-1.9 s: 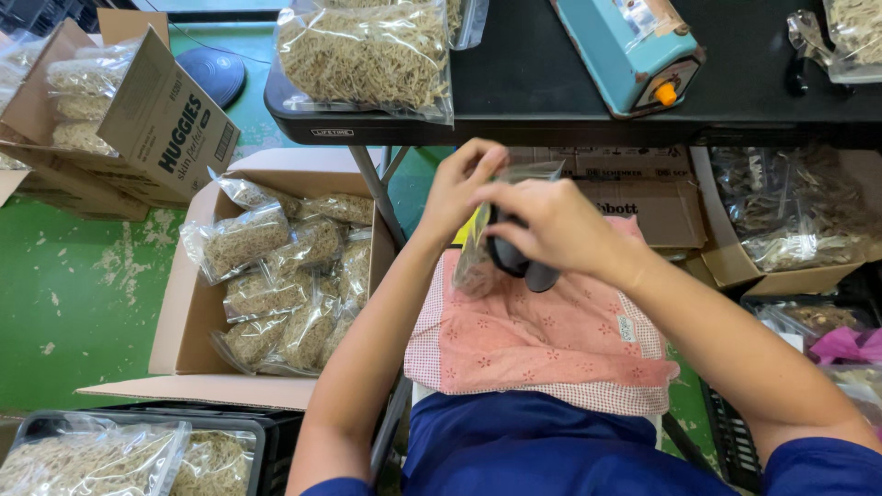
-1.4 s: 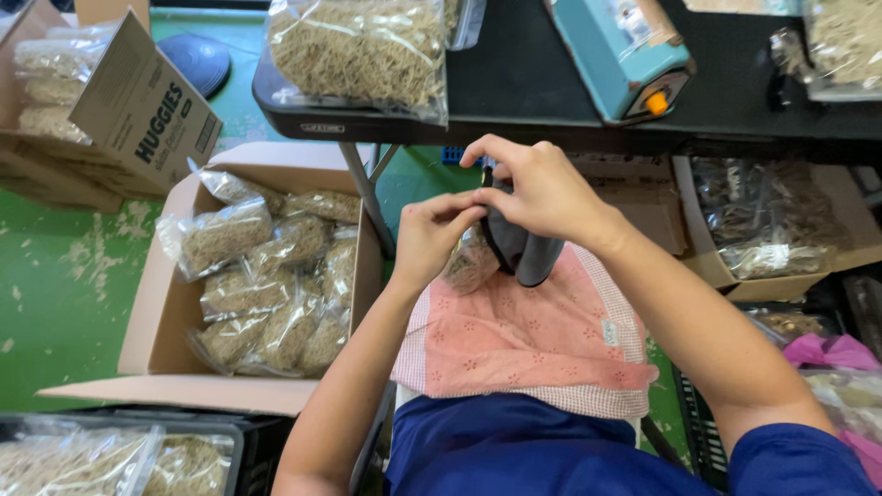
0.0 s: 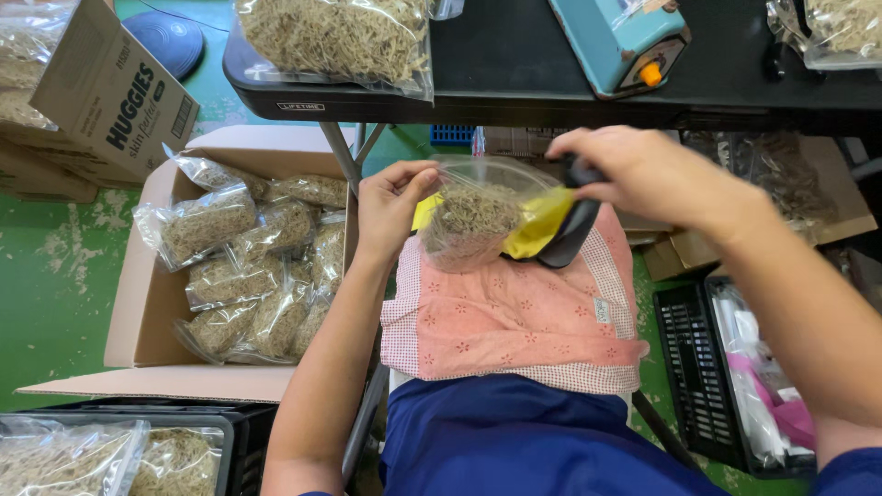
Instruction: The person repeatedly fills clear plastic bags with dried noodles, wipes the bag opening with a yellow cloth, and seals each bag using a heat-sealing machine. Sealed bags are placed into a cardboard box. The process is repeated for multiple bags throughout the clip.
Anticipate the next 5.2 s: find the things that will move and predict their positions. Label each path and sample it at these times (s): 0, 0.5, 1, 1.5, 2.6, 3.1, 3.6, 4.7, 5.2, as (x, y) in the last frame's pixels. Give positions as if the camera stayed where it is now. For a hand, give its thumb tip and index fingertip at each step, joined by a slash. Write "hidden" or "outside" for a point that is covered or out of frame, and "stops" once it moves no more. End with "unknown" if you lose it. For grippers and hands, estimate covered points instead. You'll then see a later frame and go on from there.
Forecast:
clear bag of dried noodles: (473, 218) (472, 224) (424, 283) (433, 272) (425, 273) (436, 276) (434, 273) (438, 279) (452, 281)
yellow and gray cloth: (554, 225) (520, 213) stops
left hand: (430, 171)/(435, 163) (477, 244)/(477, 190) (459, 246)/(451, 217) (435, 311)/(469, 256) (442, 316)/(455, 267) (457, 309)/(471, 249) (454, 311)/(471, 253) (458, 316)/(474, 254) (433, 243)/(416, 219)
right hand: (583, 198)/(559, 151) (520, 212)/(512, 193) (491, 245)/(482, 246) (481, 264)/(474, 263) (403, 271)/(401, 245) (502, 270)/(501, 265) (487, 258)/(493, 260) (437, 215)/(444, 214) (479, 228)/(479, 230)

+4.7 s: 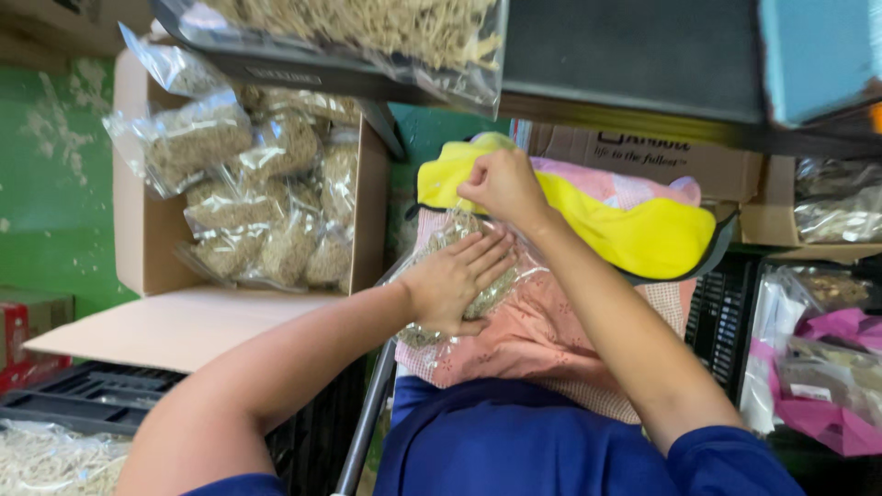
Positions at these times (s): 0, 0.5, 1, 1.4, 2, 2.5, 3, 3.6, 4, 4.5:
clear bag of dried noodles: (462, 273) (478, 284) (618, 161) outside outside outside outside outside outside outside
blue heat sealer with lever: (824, 48) (824, 48) (824, 48) (824, 48) outside outside outside outside outside outside
left hand: (483, 326)/(510, 250) (461, 241)/(440, 197) (502, 184)/(506, 92) outside outside outside outside outside outside outside
right hand: (466, 182)/(475, 180) (524, 229)/(522, 228) (851, 109)/(838, 84) outside unknown

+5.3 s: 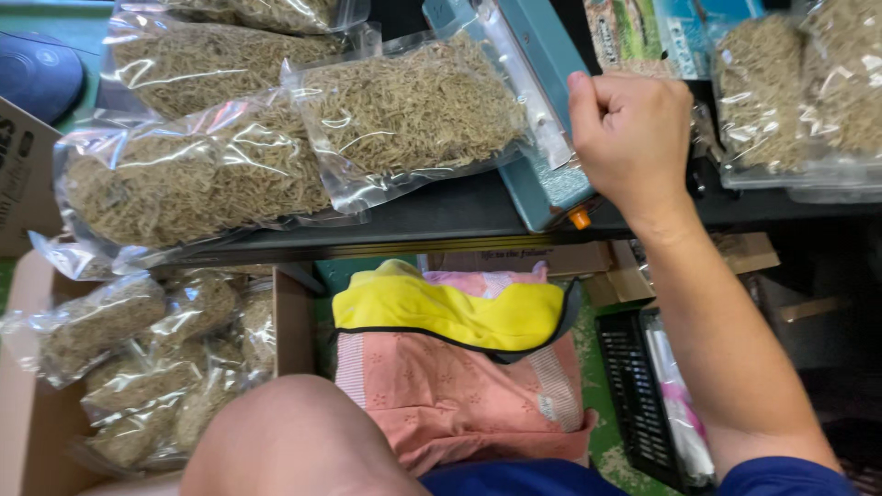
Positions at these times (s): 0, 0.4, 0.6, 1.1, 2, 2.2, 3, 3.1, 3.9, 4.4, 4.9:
clear bag of dried noodles: (409, 113) (409, 113) (409, 113) (399, 116) outside outside hidden hidden hidden hidden hidden
clear bag of dried noodles: hidden hidden hidden hidden hidden hidden hidden hidden (334, 402) (374, 390) (371, 371)
blue heat sealer with lever: (517, 94) (507, 91) (509, 90) (512, 79) (518, 60) stops
left hand: (470, 239)/(443, 195) (468, 247)/(429, 152) (472, 244)/(426, 113) (350, 142)/(386, 72) (676, 244)/(693, 192) (668, 225)/(683, 174) (690, 211)/(702, 157) (596, 205)/(597, 165) (279, 355)/(257, 298) (345, 336)/(349, 332) (347, 281)/(341, 288)

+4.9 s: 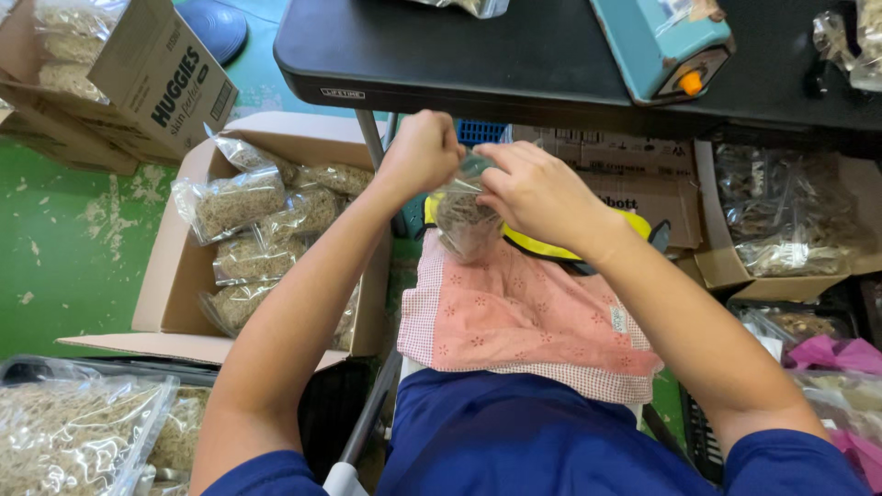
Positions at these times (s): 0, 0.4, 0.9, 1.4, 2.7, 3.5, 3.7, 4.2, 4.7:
clear bag of dried noodles: (466, 218) (527, 181) (547, 188) (481, 213) (457, 209) (458, 215) (471, 210) (472, 204) (533, 208)
yellow and gray cloth: (551, 241) (551, 241) (575, 233) (542, 154) (498, 209) (497, 210) (528, 216) (529, 240) (497, 271)
left hand: (459, 148)/(452, 154) (517, 135)/(511, 135) (531, 140)/(523, 141) (485, 141)/(477, 137) (453, 179)/(453, 164) (458, 178)/(460, 159) (459, 176)/(458, 161) (452, 134)/(451, 134) (565, 170)/(564, 169)
right hand: (484, 206)/(494, 188) (650, 198)/(646, 175) (683, 234)/(685, 224) (529, 210)/(532, 188) (486, 175)/(472, 135) (484, 179)/(466, 137) (511, 185)/(478, 134) (525, 225)/(489, 181) (486, 260)/(461, 234)

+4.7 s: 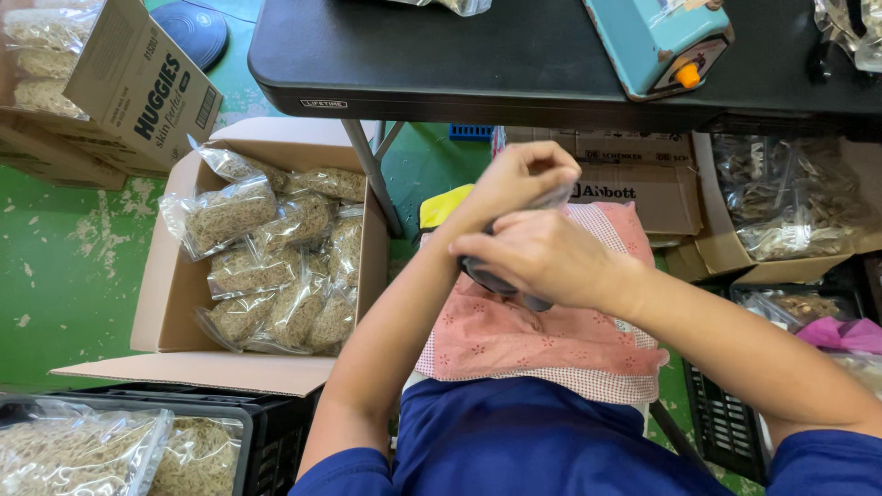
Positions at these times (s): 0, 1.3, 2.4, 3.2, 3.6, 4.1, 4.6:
clear bag of dried noodles: (531, 209) (466, 216) (510, 221) (459, 276) (462, 268) (445, 263) (449, 260)
yellow and gray cloth: (496, 273) (545, 240) (535, 227) stops
left hand: (562, 167)/(561, 166) (427, 175)/(429, 178) (454, 186)/(455, 189) (484, 227)/(477, 211) (475, 309)/(491, 252) (479, 316)/(495, 270) (483, 309)/(494, 277)
right hand: (484, 267)/(457, 242) (549, 208)/(512, 173) (592, 195)/(587, 114) (505, 254)/(500, 258) (492, 245)/(489, 223) (414, 282)/(422, 263) (427, 262)/(432, 251)

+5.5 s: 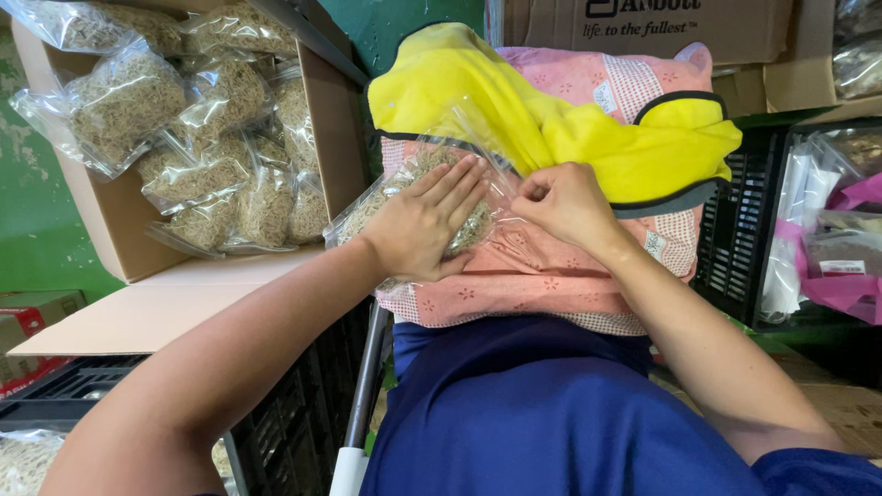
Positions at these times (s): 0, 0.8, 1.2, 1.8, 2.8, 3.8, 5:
clear bag of dried noodles: (427, 209) (429, 208) (428, 206) (434, 219) outside hidden outside
left hand: (473, 252)/(481, 175) (472, 256)/(482, 174) (474, 254)/(481, 172) (465, 241)/(445, 160) unknown
right hand: (517, 204)/(524, 196) (495, 163)/(499, 162) (474, 137)/(482, 134) (462, 153)/(471, 149) unknown

